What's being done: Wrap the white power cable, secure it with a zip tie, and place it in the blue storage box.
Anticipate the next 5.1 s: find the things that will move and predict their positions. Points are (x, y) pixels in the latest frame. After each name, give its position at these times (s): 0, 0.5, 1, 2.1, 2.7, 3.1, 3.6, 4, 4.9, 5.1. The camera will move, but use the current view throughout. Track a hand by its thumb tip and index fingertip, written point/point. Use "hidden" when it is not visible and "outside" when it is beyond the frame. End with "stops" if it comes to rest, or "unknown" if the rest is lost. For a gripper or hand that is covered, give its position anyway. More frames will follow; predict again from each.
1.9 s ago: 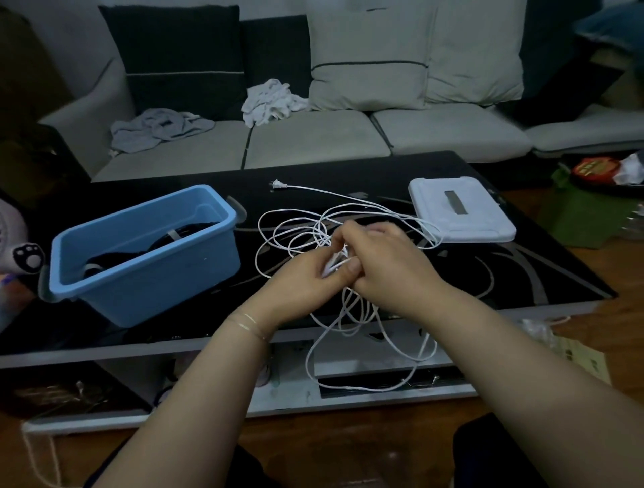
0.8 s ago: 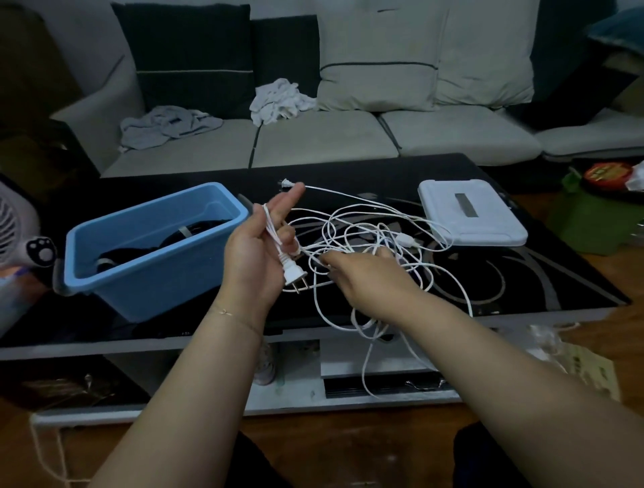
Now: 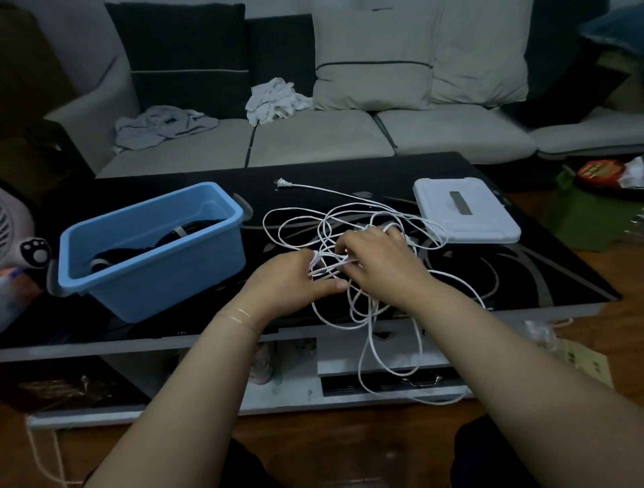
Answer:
white power cable: (340, 270) (332, 259) (331, 255) (318, 283) (322, 283) (301, 295) (318, 311) (330, 306) (348, 307) (338, 301)
left hand: (343, 273)/(316, 276) (249, 202)/(280, 219) (269, 212)/(290, 234) (279, 212)/(297, 230) (291, 227)/(307, 244) (279, 228)/(316, 230) (300, 232)/(310, 229) (328, 253)/(334, 259) (343, 269)/(366, 285) (327, 255)/(355, 263)
right hand: (339, 262)/(337, 248) (351, 253)/(356, 223) (354, 226)/(365, 189) (331, 258)/(328, 274) (337, 247)/(325, 259) (309, 286)/(310, 298) (303, 321)/(292, 302) (323, 300)/(332, 308) (349, 255)/(358, 267) (348, 254)/(342, 277)

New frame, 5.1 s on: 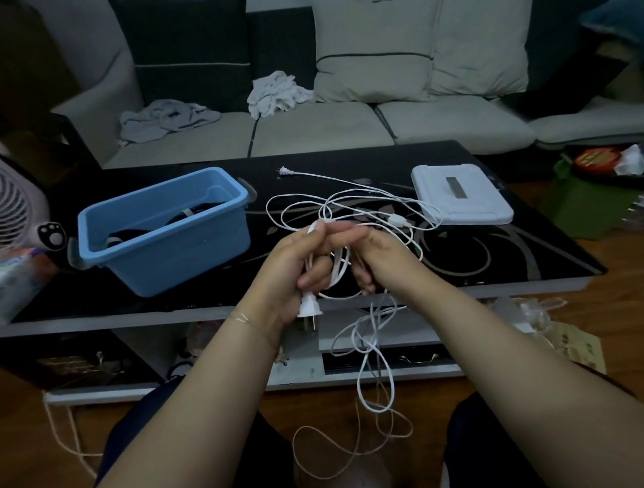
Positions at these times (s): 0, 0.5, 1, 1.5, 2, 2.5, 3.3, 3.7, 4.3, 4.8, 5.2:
white power cable: (337, 270) (316, 271) (325, 286) (349, 278) (337, 271) (349, 277) (307, 269) (322, 281) (339, 267) (349, 279) (346, 268)
left hand: (326, 225)/(352, 233) (301, 209)/(317, 224) (317, 218)/(328, 227) (356, 242)/(337, 266) (355, 285)/(341, 288) (328, 236)/(339, 268) (306, 217)/(323, 212) (318, 222)/(320, 208) (371, 267)/(337, 279) (358, 274)/(331, 284) (322, 234)/(305, 257)
right hand: (346, 228)/(341, 249) (321, 284)/(314, 263) (321, 297)/(312, 283) (333, 287)/(337, 266) (337, 272)/(368, 267) (346, 244)/(354, 248) (322, 290)/(317, 281) (332, 308)/(308, 277) (346, 279)/(344, 283) (349, 237)/(355, 249) (363, 221)/(366, 242)

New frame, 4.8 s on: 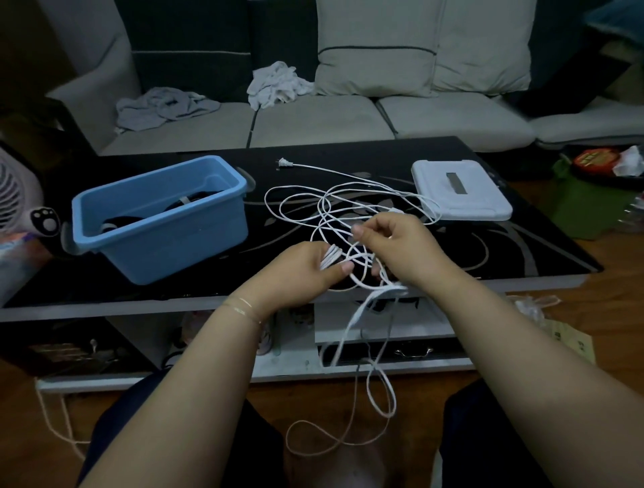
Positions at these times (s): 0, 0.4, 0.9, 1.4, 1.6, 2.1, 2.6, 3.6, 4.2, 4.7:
white power cable: (347, 270) (345, 260) (315, 256) (339, 226) (343, 225) (351, 241) (382, 281) (355, 249) (314, 262) (282, 264)
left hand: (357, 265)/(329, 275) (321, 224)/(304, 247) (284, 196)/(293, 224) (199, 212)/(214, 223) (197, 218)/(209, 224) (237, 213)/(251, 210) (291, 224)/(289, 249) (310, 225)/(285, 244) (274, 210)/(258, 236) (266, 218)/(255, 230)
right hand: (348, 227)/(355, 240) (363, 212)/(366, 234) (324, 246)/(328, 263) (454, 176)/(453, 196) (453, 182)/(444, 194) (433, 196)/(433, 213) (447, 205)/(453, 225) (432, 189)/(445, 212) (340, 298)/(333, 267) (325, 309)/(318, 285)

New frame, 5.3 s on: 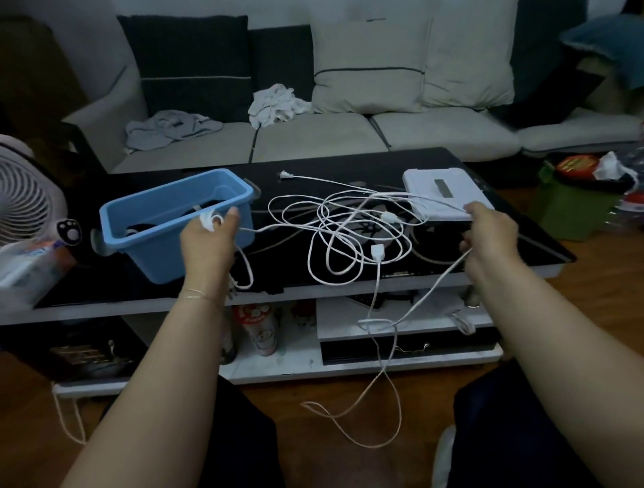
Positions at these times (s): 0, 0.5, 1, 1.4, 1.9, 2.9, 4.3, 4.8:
white power cable: (292, 229) (323, 246) (335, 280) (338, 270) (333, 260) (304, 258) (302, 254) (312, 259)
left hand: (235, 208)/(228, 227) (342, 238)/(331, 258) (337, 238)/(321, 254) (334, 221)/(334, 271) (337, 223)/(372, 255) (300, 208)/(314, 203) (310, 217)/(335, 213) (310, 220)/(314, 207)
right hand: (460, 200)/(454, 207) (344, 239)/(332, 238) (326, 254)/(325, 273) (336, 245)/(354, 265) (345, 229)/(348, 248) (316, 291)/(308, 287) (323, 266)/(316, 269) (317, 280)/(322, 293)

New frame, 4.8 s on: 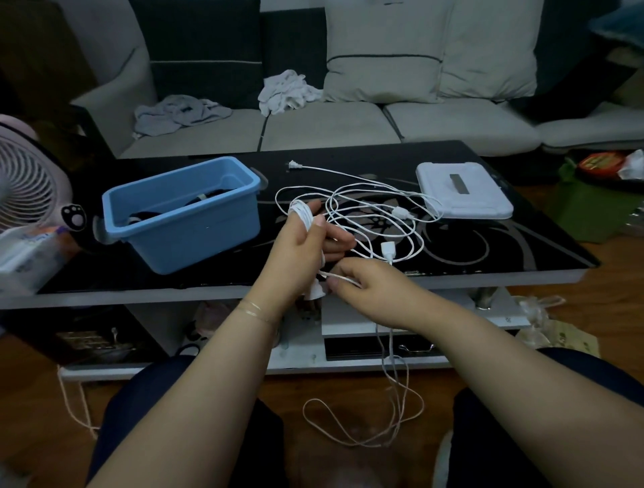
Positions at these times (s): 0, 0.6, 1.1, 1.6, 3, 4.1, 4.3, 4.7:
white power cable: (320, 257) (356, 252) (356, 253) (306, 244) (349, 265) (307, 244) (305, 250) (318, 248)
left hand: (319, 215)/(324, 200) (372, 237)/(363, 273) (356, 229)/(386, 263) (299, 201)/(338, 205) (361, 282)/(350, 285) (310, 204)/(347, 206) (299, 203)/(328, 203) (320, 210)/(340, 214)
right hand: (324, 279)/(328, 292) (366, 228)/(369, 255) (366, 214)/(365, 230) (322, 274)/(317, 276) (353, 269)/(371, 270) (330, 262)/(326, 275) (325, 279)/(311, 274) (322, 286)/(340, 302)

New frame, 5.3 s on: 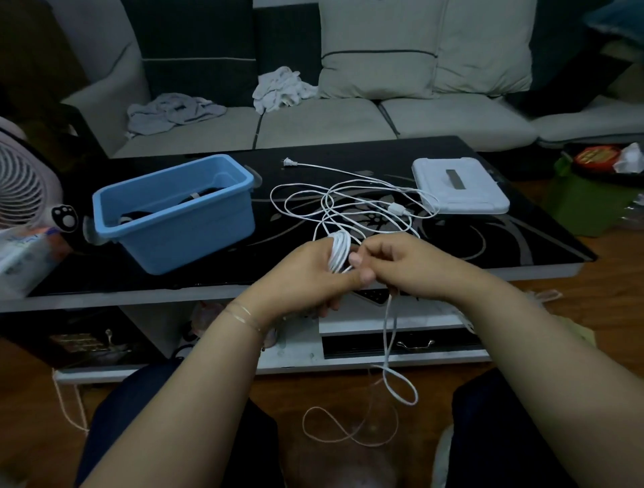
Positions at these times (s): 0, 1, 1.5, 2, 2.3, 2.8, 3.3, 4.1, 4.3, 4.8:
white power cable: (340, 254) (341, 261) (310, 249) (320, 230) (335, 249) (345, 264) (347, 274) (326, 249) (323, 248) (273, 236)
left hand: (374, 264)/(364, 265) (338, 221)/(380, 230) (311, 209)/(329, 227) (341, 231)/(339, 210) (381, 263)/(348, 280) (356, 286)/(352, 286) (366, 291)/(374, 306) (324, 221)/(361, 219) (320, 221)/(360, 217) (260, 187)/(283, 182)
right hand: (347, 255)/(363, 278) (350, 217)/(344, 253) (324, 289)/(307, 267) (330, 296)/(324, 288) (348, 285)/(349, 275) (345, 276)/(364, 253) (360, 256)/(370, 250) (345, 234)/(339, 254) (350, 236)/(344, 254) (322, 291)/(312, 290)

